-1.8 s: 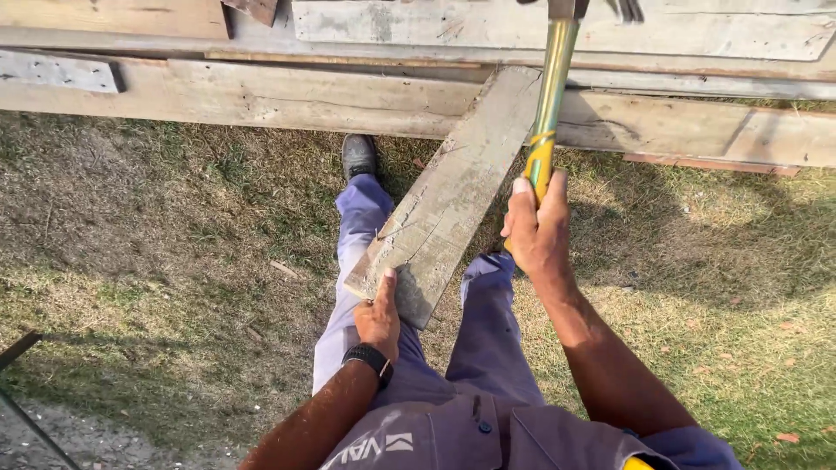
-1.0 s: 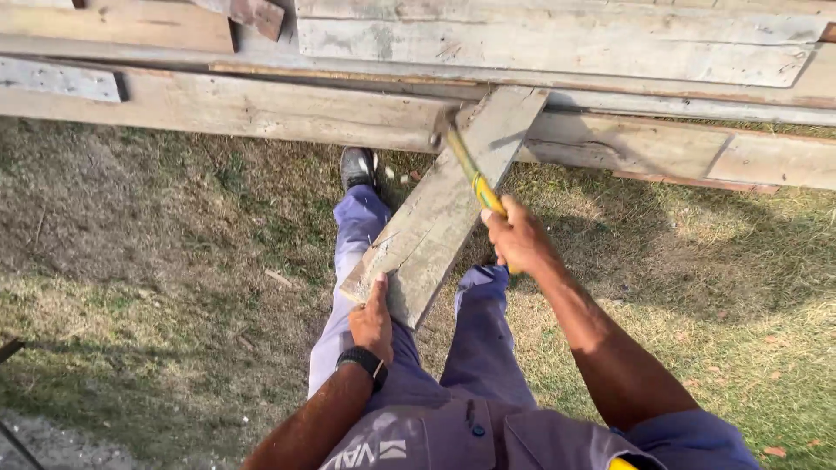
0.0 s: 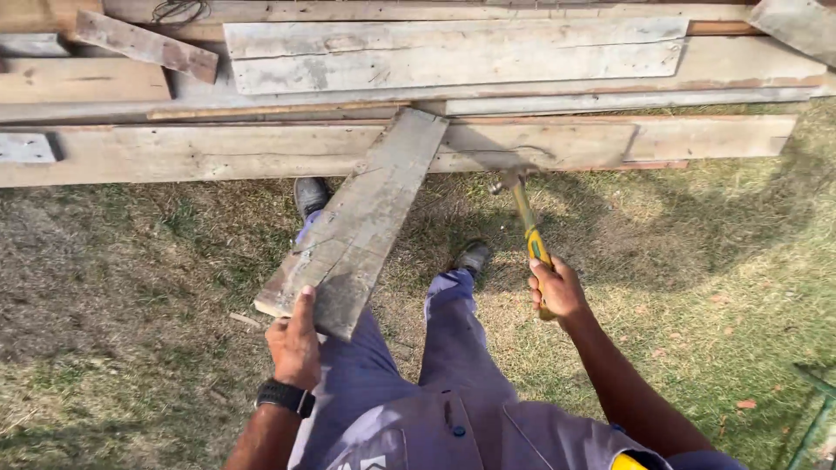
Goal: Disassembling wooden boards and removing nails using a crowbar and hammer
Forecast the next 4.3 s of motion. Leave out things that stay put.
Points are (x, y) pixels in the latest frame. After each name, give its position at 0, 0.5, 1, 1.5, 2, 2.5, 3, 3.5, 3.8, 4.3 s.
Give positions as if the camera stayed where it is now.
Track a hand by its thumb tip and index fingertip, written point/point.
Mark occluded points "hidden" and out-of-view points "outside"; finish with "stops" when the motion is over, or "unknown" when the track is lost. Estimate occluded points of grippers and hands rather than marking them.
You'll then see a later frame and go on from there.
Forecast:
short weathered wooden board: (361, 219) (312, 224) (263, 254) (54, 235) (145, 111) (170, 120) (148, 88) (126, 78) (136, 83) (137, 94)
yellow-handled claw hammer: (530, 235) (573, 376) (549, 250) (567, 190) (513, 187) (278, 86) (208, 63) (214, 52) outside outside
left hand: (312, 286)/(316, 313) (251, 297)/(230, 339) (218, 320)/(192, 381) outside (174, 264)/(198, 277) (202, 267)/(241, 277) (174, 269)/(196, 278) (166, 267)/(185, 277) (166, 272)/(183, 280) (169, 270)/(193, 277)
right hand: (533, 261)/(533, 264) (564, 387)/(556, 400) (555, 271)/(556, 281) (570, 218)/(565, 211) (535, 248)/(515, 229) (303, 121)/(325, 136) (230, 78)/(259, 106) (240, 79)/(270, 103) outside outside

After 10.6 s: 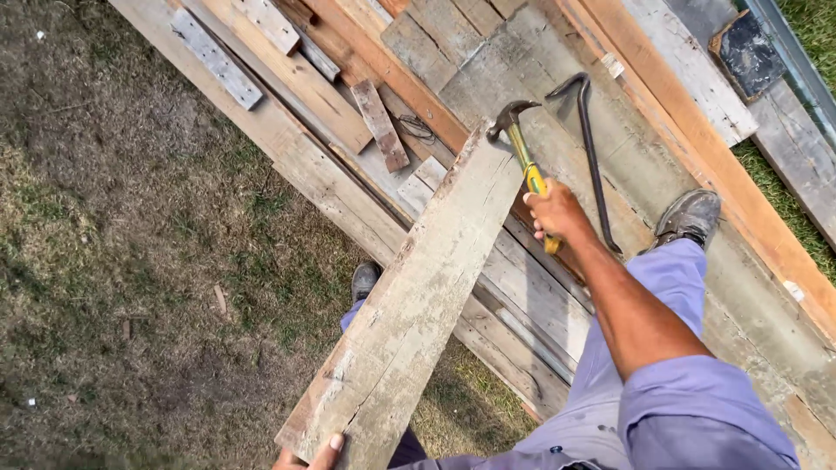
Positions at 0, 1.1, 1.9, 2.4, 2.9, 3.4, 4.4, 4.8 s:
short weathered wooden board: hidden (435, 206) (452, 135) (414, 272) (412, 278) (410, 275) (416, 270) (418, 272)
yellow-handled claw hammer: (530, 172) (503, 191) (622, 118) (534, 220) (586, 247) (537, 212) (542, 215) (672, 179)
right hand: (528, 196)/(534, 191) (472, 229)/(515, 192) (592, 77)/(590, 84) (505, 216)/(501, 219) (544, 243)/(542, 248) (510, 221)/(510, 235) (515, 227)/(512, 240) (625, 194)/(603, 182)

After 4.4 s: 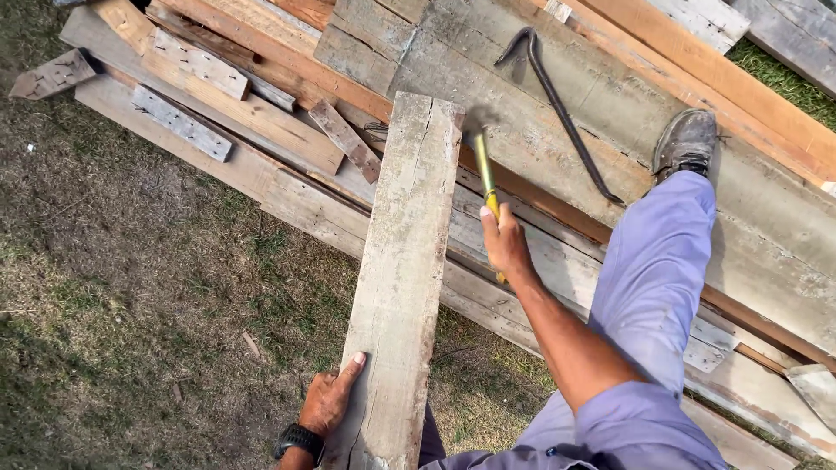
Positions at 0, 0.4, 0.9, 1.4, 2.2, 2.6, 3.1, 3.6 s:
short weathered wooden board: (402, 277) (404, 278) (402, 282) (403, 256) (393, 113) (470, 86) (507, 83) (511, 92)
yellow-handled claw hammer: (490, 193) (578, 119) (499, 211) (494, 252) (483, 223) stops
dark steel crowbar: (566, 117) (566, 117) (566, 117) (566, 117) (558, 113) (617, 101) (628, 100) (596, 28)
left hand: (360, 356)/(338, 386) (363, 358)/(337, 396) (366, 368)/(337, 400) (363, 386)/(350, 397) (421, 220)/(406, 237) (550, 194)/(524, 212) (535, 202)/(515, 196) (553, 204)/(529, 197)
right hand: (486, 209)/(489, 223) (559, 149)/(540, 143) (498, 225)/(500, 238) (498, 277)/(497, 249) (574, 195)/(591, 187) (664, 172)/(677, 189) (685, 173)/(684, 181) (652, 90)/(661, 98)

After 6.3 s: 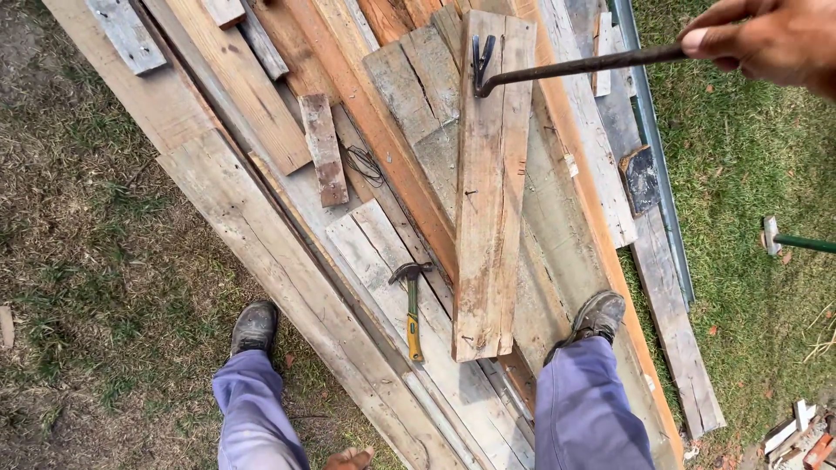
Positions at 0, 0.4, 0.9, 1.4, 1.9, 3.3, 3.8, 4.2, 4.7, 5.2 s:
dark steel crowbar: (588, 65) (566, 121) (562, 127) (495, 166) (590, 127) (562, 128) (557, 180) (522, 194) (496, 344) (557, 330)
left hand: (368, 445)/(355, 450) (370, 442)/(358, 467) (589, 128)/(586, 169) (518, 289)/(510, 292) (635, 117)/(619, 147) (603, 157)/(582, 166) (570, 220)/(555, 231) (544, 231)/(518, 238) (434, 200)/(437, 220) (415, 281)/(399, 312)
right hand: (669, 61)/(672, 54) (638, 149)/(634, 163) (624, 167)/(627, 183) (508, 331)/(508, 324) (668, 150)/(662, 166) (631, 197)/(622, 191) (581, 267)/(581, 259) (527, 283)/(531, 276) (557, 452)/(566, 423) (634, 391)/(616, 382)

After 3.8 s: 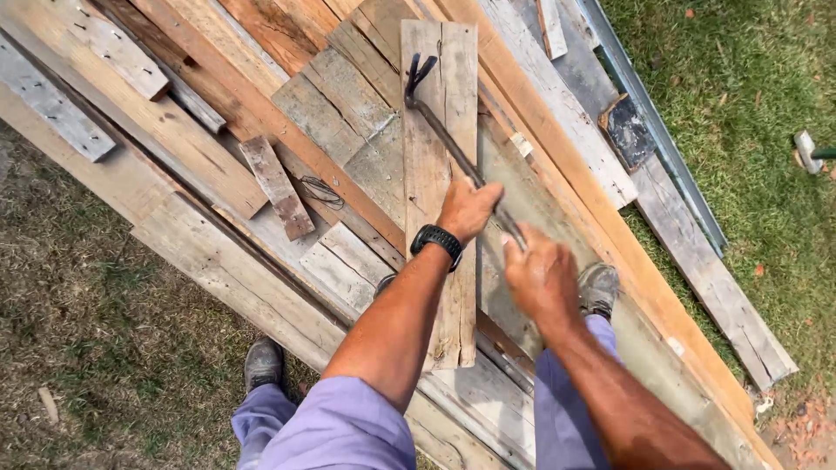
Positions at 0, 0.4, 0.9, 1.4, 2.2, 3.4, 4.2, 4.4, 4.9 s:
short weathered wooden board: (438, 176) (438, 176) (438, 176) (438, 176) (444, 189) (464, 139) stops
dark steel crowbar: (464, 163) (440, 184) (438, 340) (481, 317) (488, 196) (495, 208) (461, 250) (465, 261) (496, 380)
left hand: (492, 200)/(484, 213) (466, 217)/(449, 229) (351, 212)/(360, 230) (348, 294)/(338, 328) (428, 345)/(420, 357) (533, 230)/(523, 229) (414, 239)/(416, 259) (386, 187)/(395, 211) (408, 251)/(406, 266)
right hand: (495, 248)/(502, 239) (464, 271)/(470, 263) (510, 440)/(517, 407) (559, 367)/(551, 359) (558, 179)/(569, 189) (552, 273)/(560, 285) (477, 339)/(486, 345) (495, 348)/(504, 352) outside

